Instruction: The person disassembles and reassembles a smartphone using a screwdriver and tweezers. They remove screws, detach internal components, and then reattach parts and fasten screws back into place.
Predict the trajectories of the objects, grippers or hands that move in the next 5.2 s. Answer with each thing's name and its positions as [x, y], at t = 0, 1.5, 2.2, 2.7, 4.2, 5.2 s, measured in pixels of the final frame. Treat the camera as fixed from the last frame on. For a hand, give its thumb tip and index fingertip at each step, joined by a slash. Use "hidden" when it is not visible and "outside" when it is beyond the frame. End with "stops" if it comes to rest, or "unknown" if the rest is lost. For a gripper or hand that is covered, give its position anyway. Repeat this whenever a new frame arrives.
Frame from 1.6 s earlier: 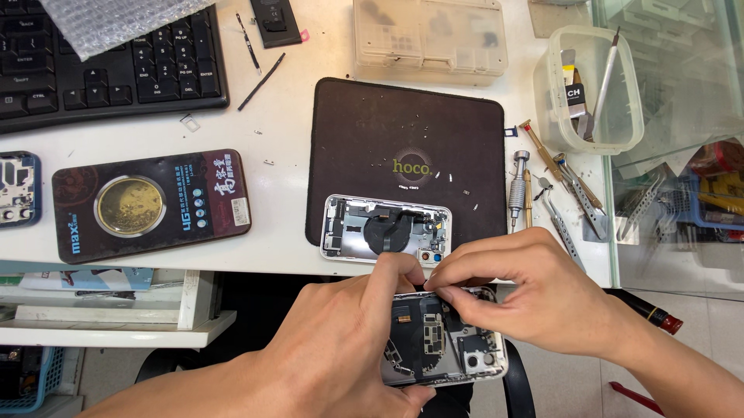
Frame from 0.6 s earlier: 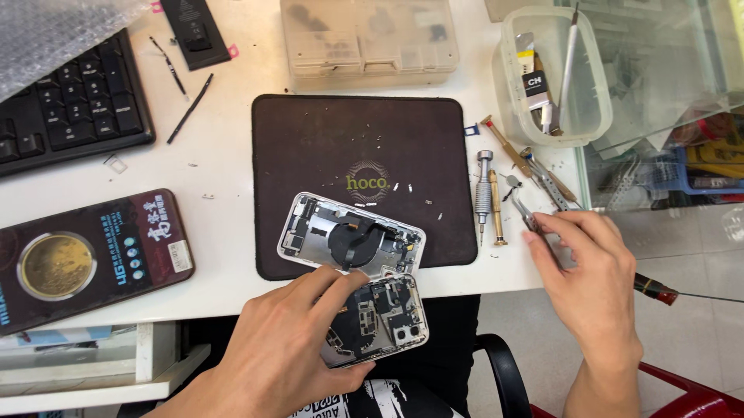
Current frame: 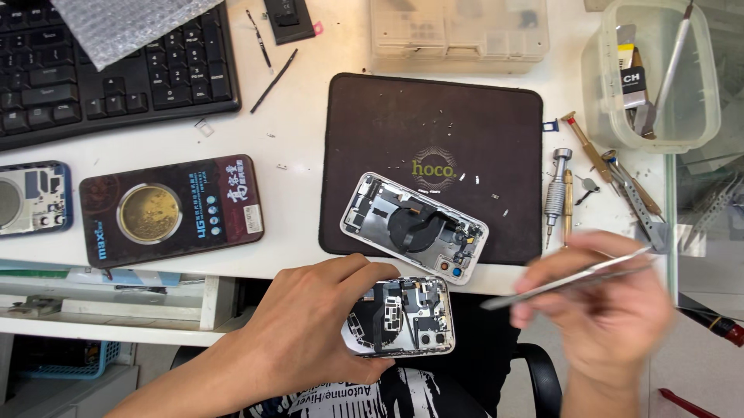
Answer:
curved steel tweezers: [570, 279] [453, 258] [455, 269] [456, 267] [455, 273] [505, 243]
left hand: [378, 369]/[390, 272] [390, 352]/[393, 266] [391, 350]/[396, 262] [390, 355]/[394, 263] [390, 354]/[395, 263] [376, 355]/[386, 268]
right hand: [551, 300]/[576, 248] [429, 269]/[431, 256] [423, 275]/[429, 262] [429, 272]/[432, 259] [419, 275]/[427, 265] [484, 245]/[484, 235]

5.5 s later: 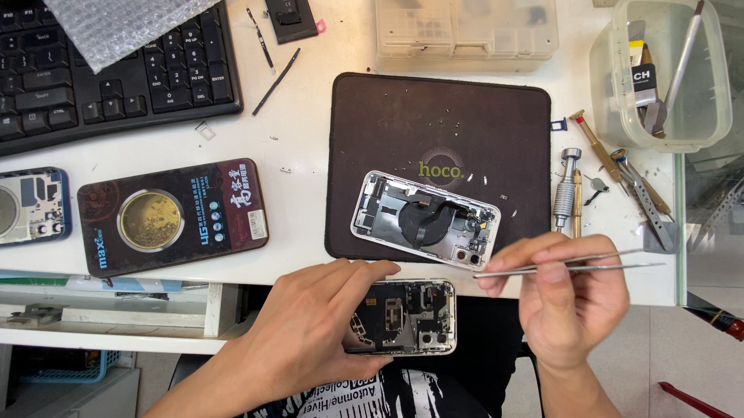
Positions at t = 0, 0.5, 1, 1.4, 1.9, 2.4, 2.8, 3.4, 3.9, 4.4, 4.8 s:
opened phone chassis with dark internals and camera openings: [384, 317] [383, 342] [387, 352] [383, 352] [377, 346] [376, 346] [374, 347] [373, 342] [376, 344] stops
white phone housing with black charging coil: [425, 221] [425, 221] [425, 221] [425, 221] [425, 221] [429, 219] [417, 229] [410, 237] stops
curved steel tweezers: [565, 267] [580, 297] [542, 315] [626, 256] [547, 240] [520, 248] [497, 243] [546, 243] [592, 243] [619, 220] [605, 210]
left hand: [381, 364]/[388, 269] [379, 384]/[383, 300] [379, 395]/[390, 317] [380, 398]/[387, 310] [380, 391]/[380, 305] [378, 392]/[380, 303] [379, 390]/[379, 301] [384, 384]/[377, 296] [382, 381]/[377, 298] [386, 392]/[383, 301] [387, 393]/[382, 303]
right hand: [550, 259]/[542, 258] [569, 285]/[557, 291] [518, 312]/[496, 307] [598, 267]/[607, 237] [543, 247]/[550, 227] [464, 277]/[512, 210] [446, 282]/[481, 205] [520, 265]/[561, 195] [549, 216]/[557, 198] [603, 210]/[622, 184] [542, 216]/[551, 203]

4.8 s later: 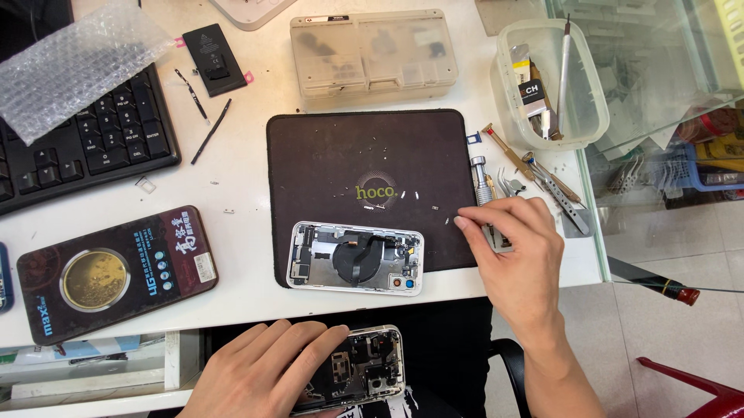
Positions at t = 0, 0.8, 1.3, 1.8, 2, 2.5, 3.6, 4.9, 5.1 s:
opened phone chassis with dark internals and camera openings: [335, 368] [334, 366] [334, 368] [333, 369] [336, 368] [336, 370] [338, 353] stops
left hand: [346, 412]/[333, 325] [339, 415]/[335, 324] [341, 416]/[339, 325] [347, 415]/[342, 321] [338, 417]/[339, 325] [343, 416]/[337, 326] [352, 407]/[356, 299] [340, 411]/[348, 305] [342, 408]/[348, 304]
right hand: [462, 222]/[467, 209] [442, 223]/[450, 218] [440, 228]/[447, 214] [445, 226]/[452, 222] [458, 222]/[464, 213] [453, 226]/[457, 216] [390, 311]/[382, 295] [364, 316]/[376, 297] [363, 316]/[381, 301]

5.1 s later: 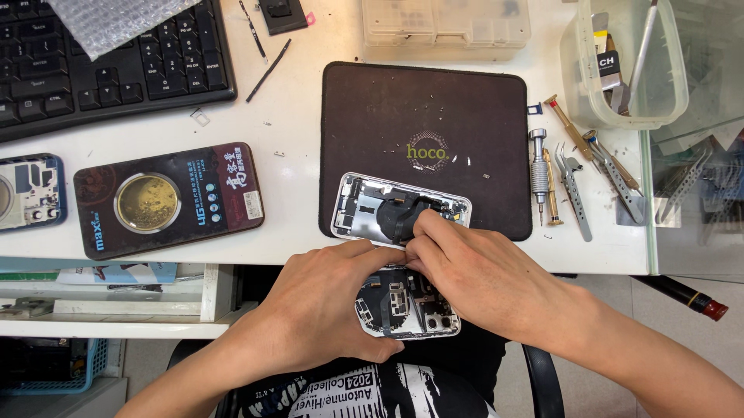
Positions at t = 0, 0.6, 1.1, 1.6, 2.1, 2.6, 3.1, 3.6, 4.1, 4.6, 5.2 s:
right hand: [413, 270]/[432, 258] [414, 270]/[429, 258] [415, 270]/[422, 254] [415, 269]/[421, 255] [414, 269]/[422, 255] [413, 268]/[420, 255] [415, 266]/[417, 254] stops

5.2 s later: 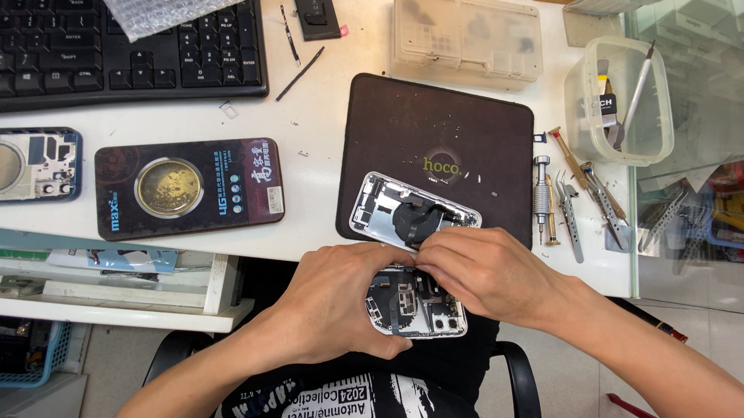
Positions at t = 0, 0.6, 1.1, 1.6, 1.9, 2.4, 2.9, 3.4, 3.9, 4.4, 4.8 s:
right hand: [429, 279]/[424, 264] [430, 277]/[426, 263] [423, 276]/[428, 264] [422, 275]/[428, 265] [423, 277]/[425, 267] [428, 275]/[424, 262] [442, 284]/[425, 259] [450, 291]/[427, 268] [456, 294]/[434, 267] [482, 294]/[474, 274] [439, 286]/[433, 269]

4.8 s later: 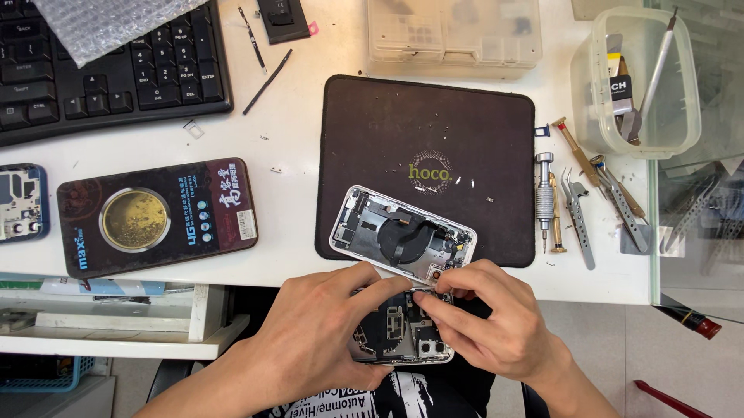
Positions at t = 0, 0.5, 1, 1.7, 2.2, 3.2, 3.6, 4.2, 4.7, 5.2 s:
opened phone chassis with dark internals and camera openings: [384, 327] [385, 327] [384, 328] [382, 329] [385, 329] [384, 328] [385, 326] [384, 324] [383, 328] [392, 376]
curved steel tweezers: [578, 219] [578, 219] [578, 219] [578, 219] [578, 219] [552, 291] [477, 299] [466, 309] [540, 281] [488, 341]
left hand: [382, 376]/[403, 282] [380, 377]/[401, 281] [385, 374]/[403, 280] [380, 378]/[404, 283] [380, 377]/[403, 283] [383, 377]/[404, 280] [384, 375]/[403, 280] [382, 373]/[400, 279] [384, 377]/[401, 282] outside/[392, 325]
right hand: [432, 311]/[423, 297] [434, 313]/[423, 296] [436, 321]/[422, 295] [440, 318]/[422, 295] [620, 240]/[630, 229] [532, 302]/[537, 278] [456, 296]/[464, 278] [441, 303]/[451, 288] [530, 281]/[537, 262] [452, 336]/[445, 315]

